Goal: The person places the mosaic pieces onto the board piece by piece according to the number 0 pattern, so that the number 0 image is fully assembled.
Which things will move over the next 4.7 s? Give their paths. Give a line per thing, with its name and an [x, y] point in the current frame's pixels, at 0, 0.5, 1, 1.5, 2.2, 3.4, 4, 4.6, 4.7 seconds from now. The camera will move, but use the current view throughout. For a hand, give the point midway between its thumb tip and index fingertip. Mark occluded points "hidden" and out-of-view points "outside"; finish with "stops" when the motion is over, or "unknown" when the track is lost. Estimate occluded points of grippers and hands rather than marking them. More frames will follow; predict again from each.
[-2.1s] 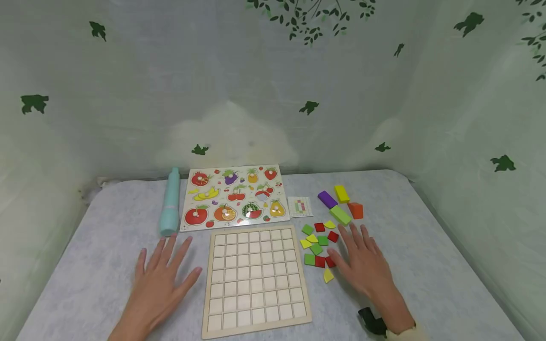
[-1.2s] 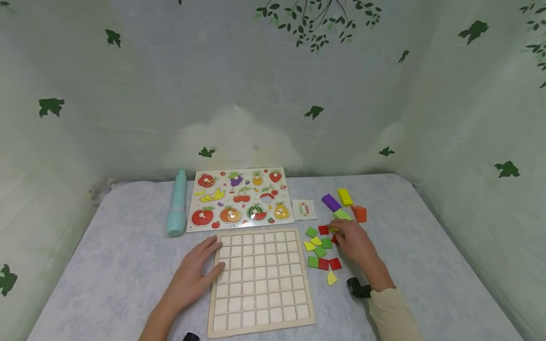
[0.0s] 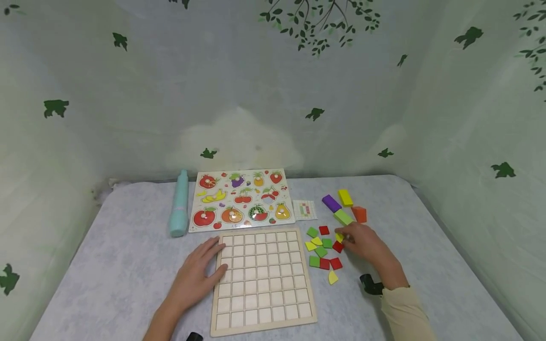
yellow quarter-circle tile: [340, 237] [327, 232] [296, 233] [265, 242] [251, 249] stops
right hand: [330, 238] [321, 235] [290, 236] [259, 244] [246, 248] [269, 247] [299, 236] [316, 232] [316, 233]

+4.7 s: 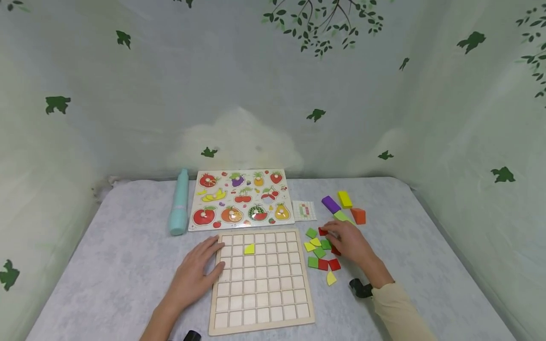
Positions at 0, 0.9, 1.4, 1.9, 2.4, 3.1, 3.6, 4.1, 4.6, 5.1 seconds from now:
red square tile: [322, 231] [312, 229] [296, 235] [278, 241] [264, 249] stops
yellow quarter-circle tile: [309, 247] [309, 247] [309, 247] [309, 247] [309, 247] [309, 247] [309, 247] [309, 247] [308, 247] [295, 248]
right hand: [316, 234] [303, 232] [286, 236] [268, 242] [255, 249] [253, 248] [277, 246] [298, 247] [296, 248] [282, 249]

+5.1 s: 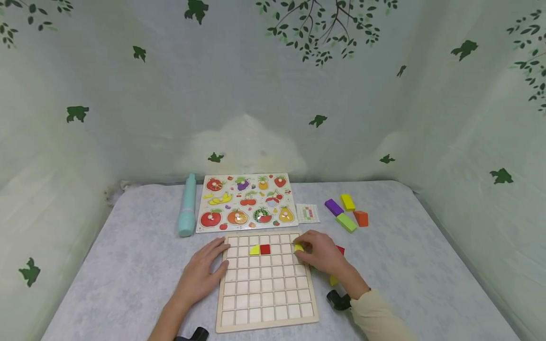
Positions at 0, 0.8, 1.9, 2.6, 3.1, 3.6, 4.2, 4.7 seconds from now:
yellow quarter-circle tile: [299, 248] [275, 250] stops
red square tile: [341, 250] [341, 250] [341, 250] [341, 250] [340, 249] [328, 245] [296, 249] [278, 257]
right hand: [286, 249] [264, 250] [299, 246] [323, 248] [328, 251] [316, 247] [285, 250] [266, 259]

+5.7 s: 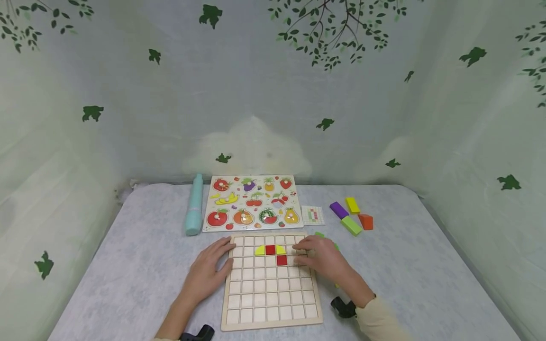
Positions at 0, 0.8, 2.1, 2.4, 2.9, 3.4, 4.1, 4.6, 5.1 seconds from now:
red square tile: hidden hidden [314, 268] [298, 269] [283, 272] stops
right hand: [285, 255] [324, 261] [302, 269] [287, 270] [272, 274] [272, 276] [272, 275] [285, 268] [312, 266]

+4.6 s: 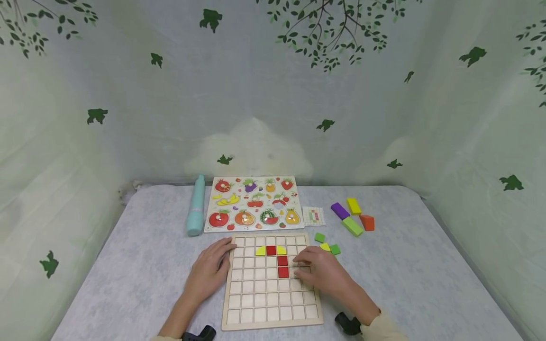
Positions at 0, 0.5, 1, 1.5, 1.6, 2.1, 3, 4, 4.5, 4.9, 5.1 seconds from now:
red square tile: [332, 268] [332, 268] [331, 268] [327, 267] [321, 268] [295, 275] [284, 284] stops
right hand: [285, 268] [312, 267] [321, 270] [315, 268] [310, 269] [285, 277] [279, 284] [330, 280] [325, 276] stops

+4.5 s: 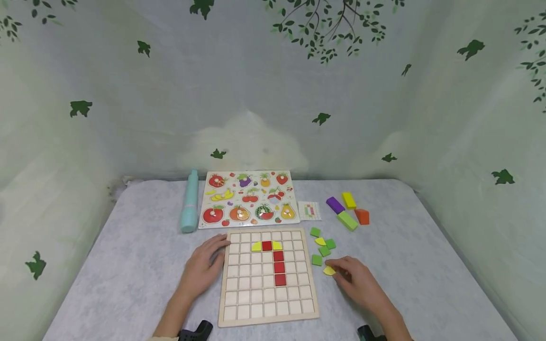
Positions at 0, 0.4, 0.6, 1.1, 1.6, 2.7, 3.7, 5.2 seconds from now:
yellow quarter-circle tile: [329, 271] [328, 270] [327, 270] [305, 277] [285, 292] stops
green square tile: [317, 260] [317, 260] [317, 260] [317, 260] [317, 260] hidden [316, 259] [269, 295]
right hand: [320, 271] [319, 272] [318, 272] [296, 279] [274, 295] [290, 275] [305, 262] [258, 297]

